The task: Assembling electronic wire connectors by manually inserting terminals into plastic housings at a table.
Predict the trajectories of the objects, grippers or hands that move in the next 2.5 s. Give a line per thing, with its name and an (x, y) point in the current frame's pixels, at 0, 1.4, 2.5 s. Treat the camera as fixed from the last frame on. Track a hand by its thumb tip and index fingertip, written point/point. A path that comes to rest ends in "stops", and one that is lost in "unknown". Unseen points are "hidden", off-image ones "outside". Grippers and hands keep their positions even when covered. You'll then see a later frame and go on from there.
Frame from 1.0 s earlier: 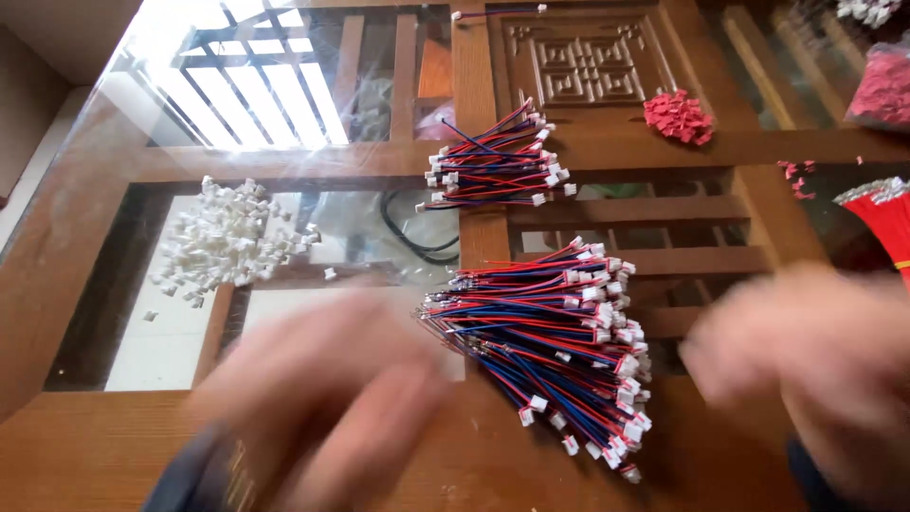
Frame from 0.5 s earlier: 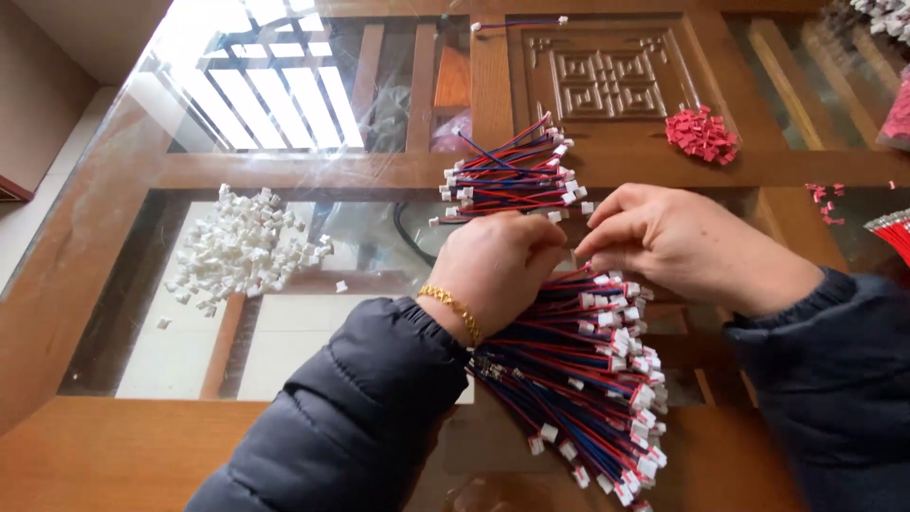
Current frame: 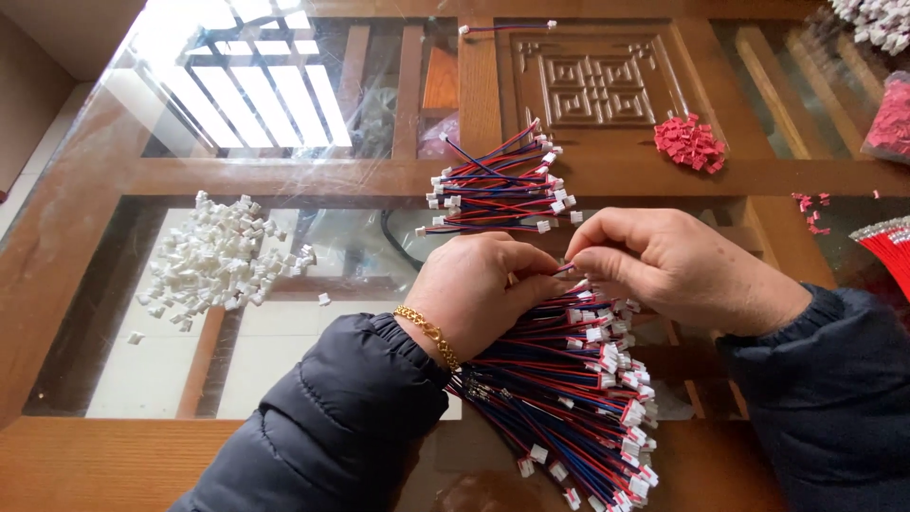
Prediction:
red and blue wire pair with white connector: (563, 270) (543, 228) (546, 239)
left hand: (570, 284)/(556, 276) (499, 236)/(501, 235) (523, 242)/(529, 246)
right hand: (576, 261)/(575, 270) (598, 229)/(583, 234) (573, 225)/(566, 257)

